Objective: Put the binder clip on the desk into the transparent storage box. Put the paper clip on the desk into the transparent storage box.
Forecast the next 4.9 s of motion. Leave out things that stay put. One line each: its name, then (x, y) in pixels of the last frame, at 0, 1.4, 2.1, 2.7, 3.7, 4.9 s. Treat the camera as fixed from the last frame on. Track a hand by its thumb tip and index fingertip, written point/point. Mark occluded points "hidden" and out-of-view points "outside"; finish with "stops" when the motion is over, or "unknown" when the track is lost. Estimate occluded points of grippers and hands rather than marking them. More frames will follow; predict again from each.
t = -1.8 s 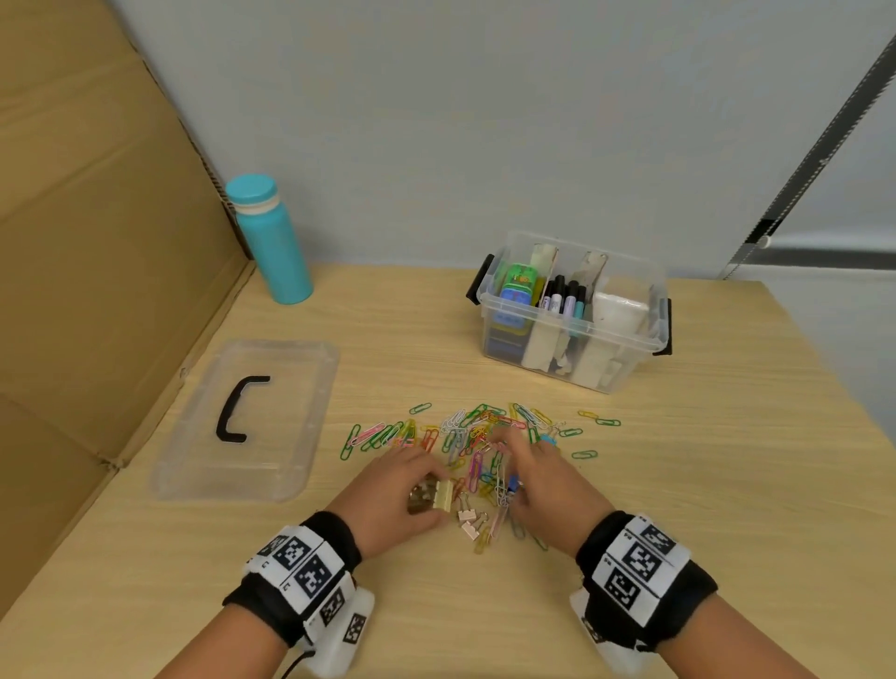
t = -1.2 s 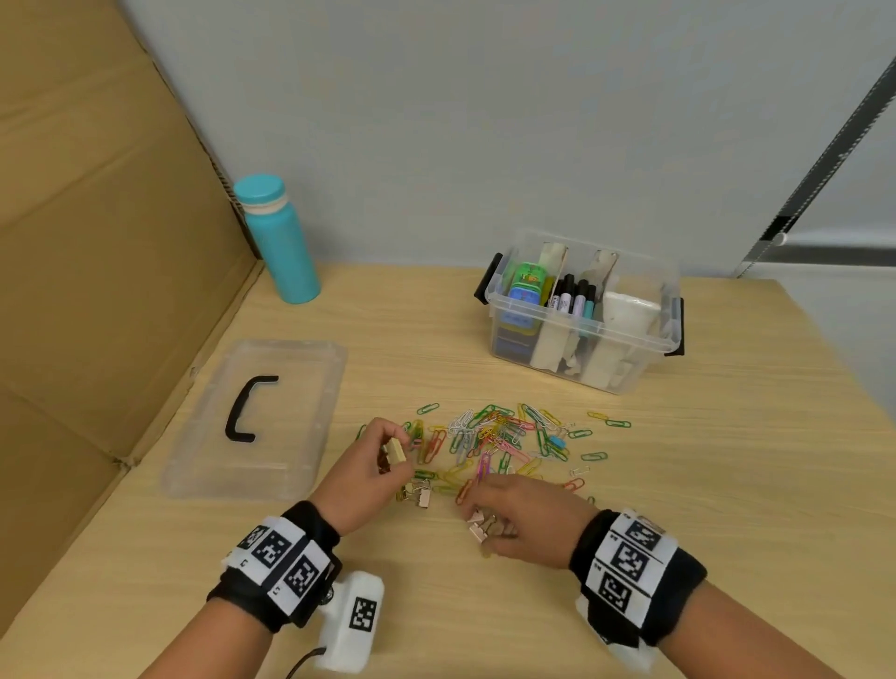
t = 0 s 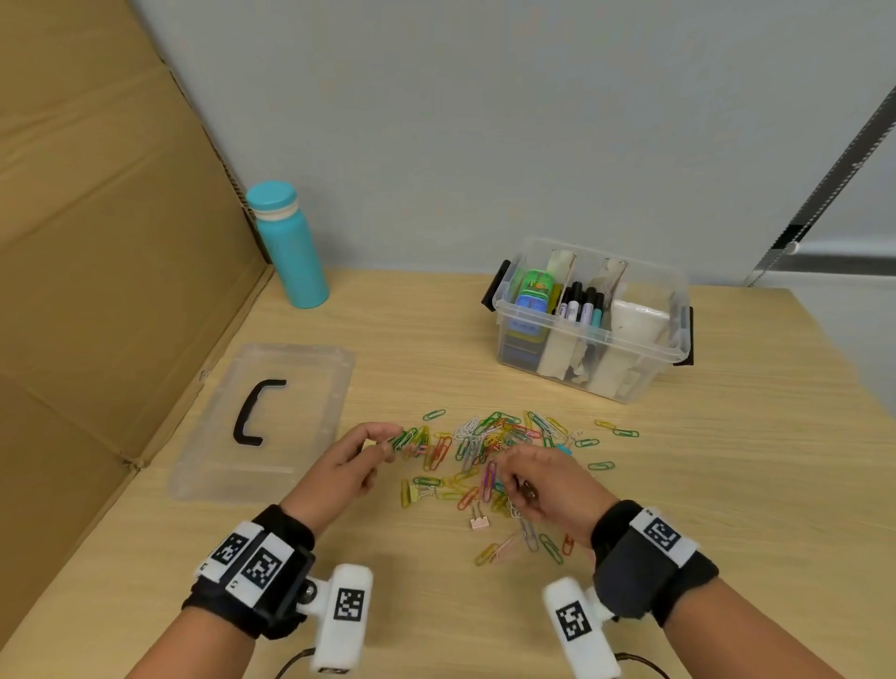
yellow binder clips: hidden (413, 463) (436, 448) (467, 435) hidden hidden
light blue binder clip: (564, 449) (564, 449) (561, 449) (650, 266) hidden hidden
left hand: (385, 443)/(403, 434) (432, 469)/(426, 456) (454, 455)/(446, 445) (489, 438)/(480, 428) (647, 285)/(643, 271) (415, 446)/(408, 405)
right hand: (497, 457)/(503, 481) (581, 430)/(576, 431) (569, 448)/(558, 439) (643, 269)/(650, 278) (680, 334)/(679, 298) (584, 448)/(600, 415)

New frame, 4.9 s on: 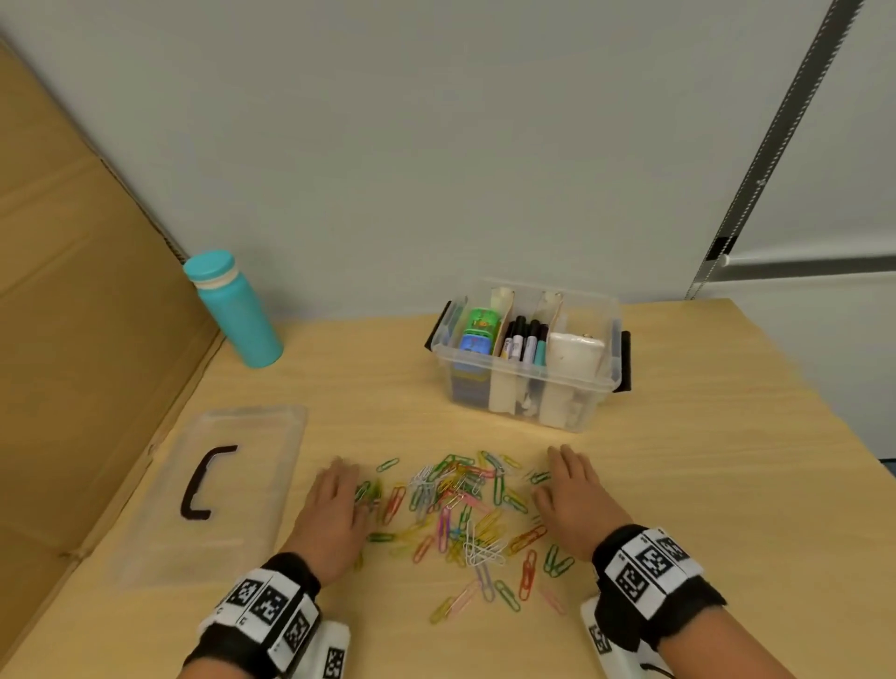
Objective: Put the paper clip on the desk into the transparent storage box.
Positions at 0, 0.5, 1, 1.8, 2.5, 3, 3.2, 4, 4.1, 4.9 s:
bunch of colored paper clips: hidden hidden hidden hidden (487, 489) (523, 394) (569, 332) hidden hidden hidden
bunch of colored paper clips: hidden hidden hidden hidden (421, 496) (433, 460) (434, 460) (455, 455) (470, 438) hidden
left hand: (366, 502)/(359, 459) (372, 512)/(375, 459) (444, 554)/(421, 498) (416, 468)/(398, 454) (429, 498)/(433, 478) (438, 467)/(442, 460) (441, 468)/(446, 463) (462, 467)/(467, 463) (481, 452)/(489, 446) (585, 344)/(589, 331)
right hand: (536, 484)/(552, 447) (515, 567)/(535, 504) (492, 556)/(516, 522) (467, 487)/(490, 441) (488, 488)/(477, 478) (530, 405)/(528, 396) (568, 344)/(566, 335) (606, 358)/(599, 348) (606, 382)/(604, 355) (602, 407)/(606, 357)

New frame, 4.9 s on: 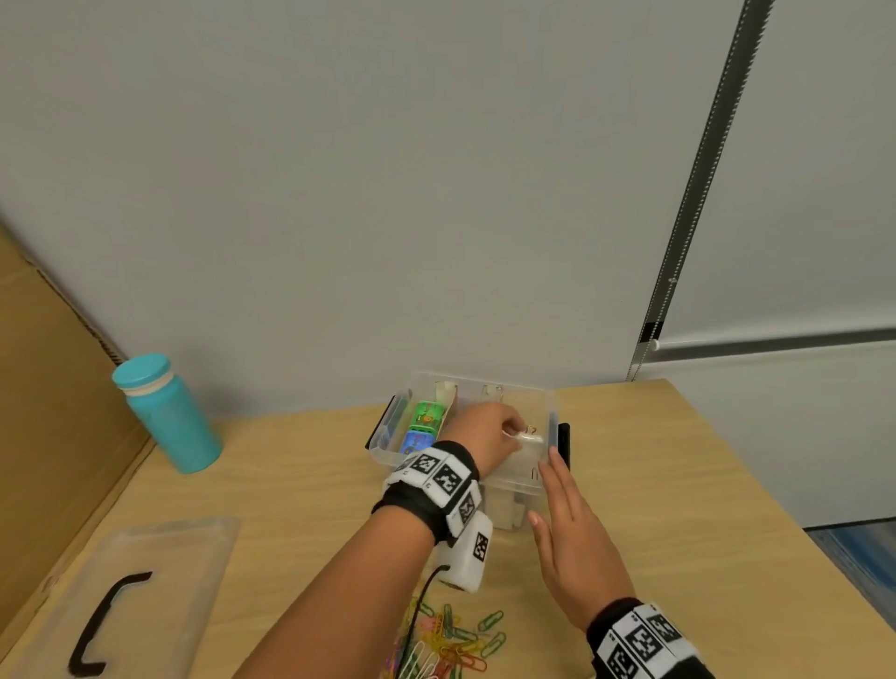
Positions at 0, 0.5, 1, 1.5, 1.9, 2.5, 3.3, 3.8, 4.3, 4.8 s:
bunch of colored paper clips: hidden hidden hidden (434, 599) (445, 545) (517, 440) hidden hidden hidden hidden
bunch of colored paper clips: hidden hidden hidden (389, 603) (369, 572) (362, 569) (409, 522) hidden hidden hidden
left hand: (520, 443)/(523, 428) (390, 554)/(402, 532) (401, 672)/(401, 569) (391, 596)/(397, 579) (372, 576)/(379, 565) (364, 576)/(370, 566) (414, 532)/(424, 519) (509, 453)/(508, 449) (465, 477)/(478, 461) outside/(344, 606)
right hand: (535, 514)/(539, 457) (461, 557)/(447, 531) (423, 675)/(417, 575) (437, 594)/(427, 592) (456, 555)/(448, 552) (540, 440)/(529, 441) (533, 505)/(541, 458) (518, 523)/(546, 458) (505, 531)/(542, 463) outside/(459, 600)

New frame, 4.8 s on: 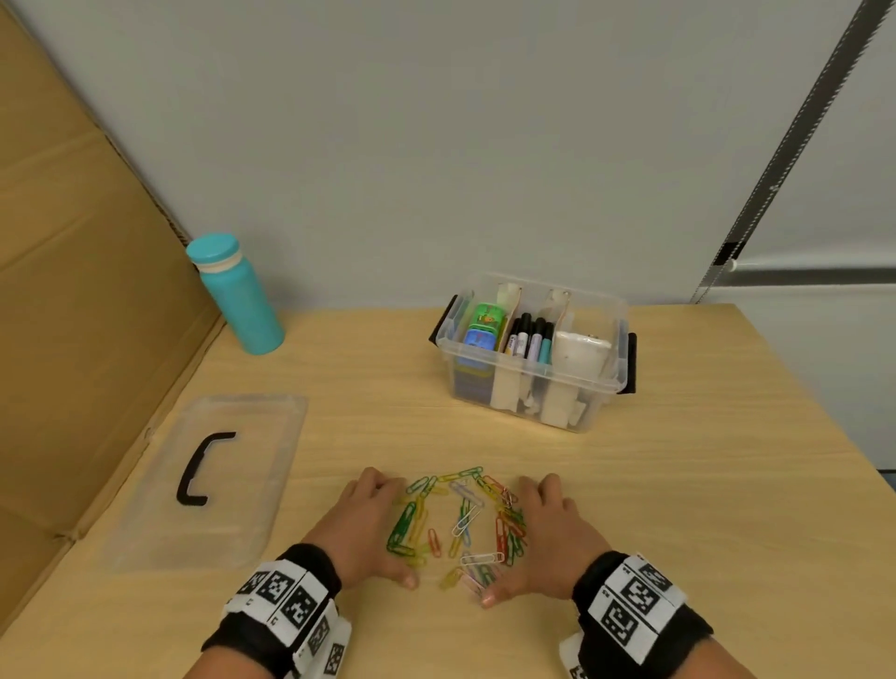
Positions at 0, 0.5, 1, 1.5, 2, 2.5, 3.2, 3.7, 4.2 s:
bunch of colored paper clips: hidden (483, 505) (509, 495) (575, 381) (570, 354) hidden hidden hidden hidden
bunch of colored paper clips: hidden (418, 504) (411, 490) (396, 451) (401, 448) (456, 422) hidden hidden hidden
left hand: (423, 581)/(410, 475) (432, 510)/(429, 487) (416, 494)/(425, 481) (406, 456)/(414, 445) (412, 453)/(418, 444) (458, 435)/(469, 418) (596, 343)/(590, 341) (429, 537)/(406, 513) (402, 534)/(407, 523)
right hand: (482, 602)/(515, 480) (485, 506)/(484, 490) (505, 492)/(500, 500) (568, 378)/(558, 371) (578, 356)/(578, 351) (613, 386)/(612, 359) (615, 400)/(612, 363) (512, 528)/(534, 487) (520, 510)/(516, 503)

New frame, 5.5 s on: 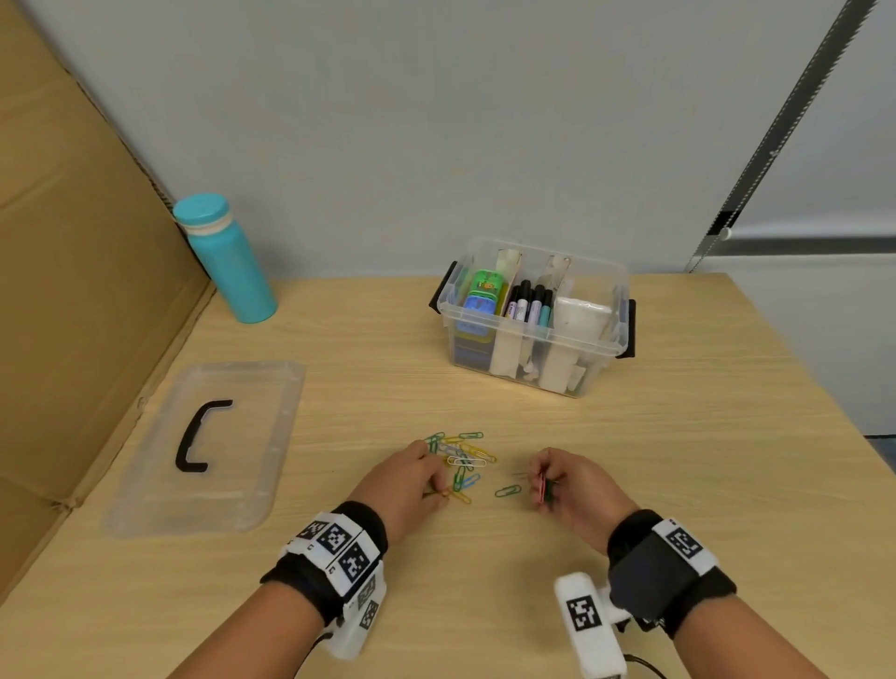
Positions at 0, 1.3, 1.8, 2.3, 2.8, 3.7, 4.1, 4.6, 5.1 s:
bunch of colored paper clips: (435, 491) (412, 465) (408, 460) (405, 455) (401, 451) hidden hidden (389, 444) (414, 446)
bunch of colored paper clips: (543, 487) hidden hidden (539, 445) (533, 451) (524, 461) (527, 454) (530, 444) (534, 433)
left hand: (448, 492)/(444, 481) (413, 439)/(418, 444) (471, 478)/(459, 461) (458, 460)/(453, 465) (402, 442)/(419, 426) (462, 453)/(457, 446) (440, 432)/(441, 441) (385, 430)/(402, 430) (427, 440)/(437, 451)
right hand: (542, 475)/(531, 475) (519, 461)/(504, 473) (510, 485)/(514, 478) (527, 417)/(531, 441) (509, 486)/(520, 483) (513, 453)/(519, 465) (499, 433)/(489, 446) (476, 455)/(482, 443) (524, 415)/(522, 433)

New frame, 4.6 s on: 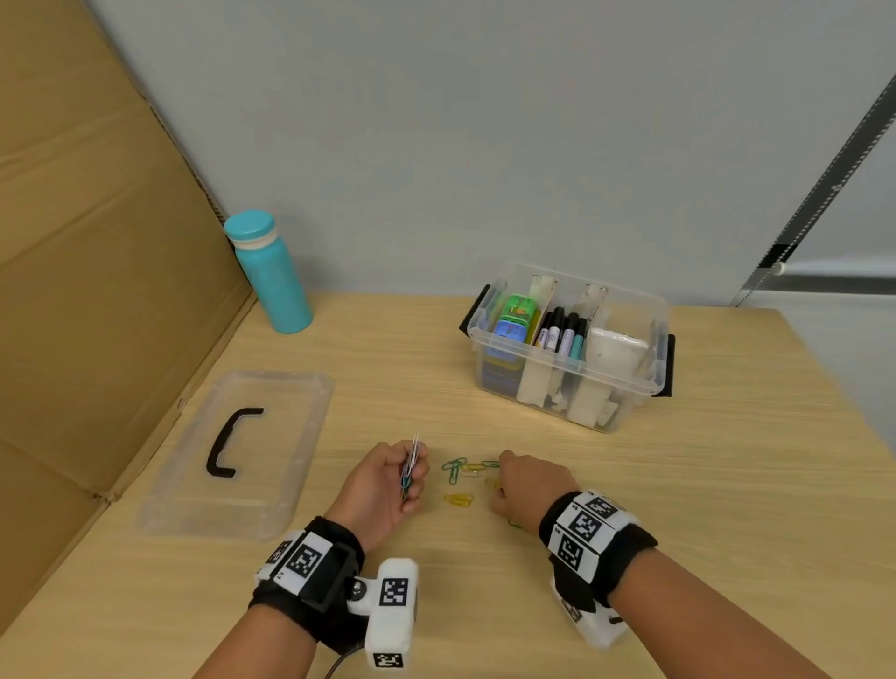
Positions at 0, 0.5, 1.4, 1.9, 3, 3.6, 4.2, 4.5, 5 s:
bunch of colored paper clips: (410, 468) (435, 471) (445, 471) (415, 466) hidden (408, 445) (413, 456) (416, 461) (420, 469)
bunch of colored paper clips: (555, 480) (560, 470) (512, 498) (539, 499) (556, 496) (556, 481) (555, 468) hidden hidden
left hand: (407, 453)/(424, 454) (448, 466)/(458, 479) (458, 478)/(456, 487) (418, 442)/(423, 453) (440, 458)/(442, 453) (411, 419)/(415, 441) (454, 462)/(442, 456) (452, 465)/(442, 464) (417, 469)/(412, 475)
right hand: (498, 485)/(505, 473) (550, 450)/(547, 468) (513, 528)/(525, 524) (525, 468)/(521, 487) (533, 462)/(537, 475) (504, 469)/(495, 442) (545, 429)/(539, 454) (523, 442)/(508, 449) (487, 477)/(474, 454)

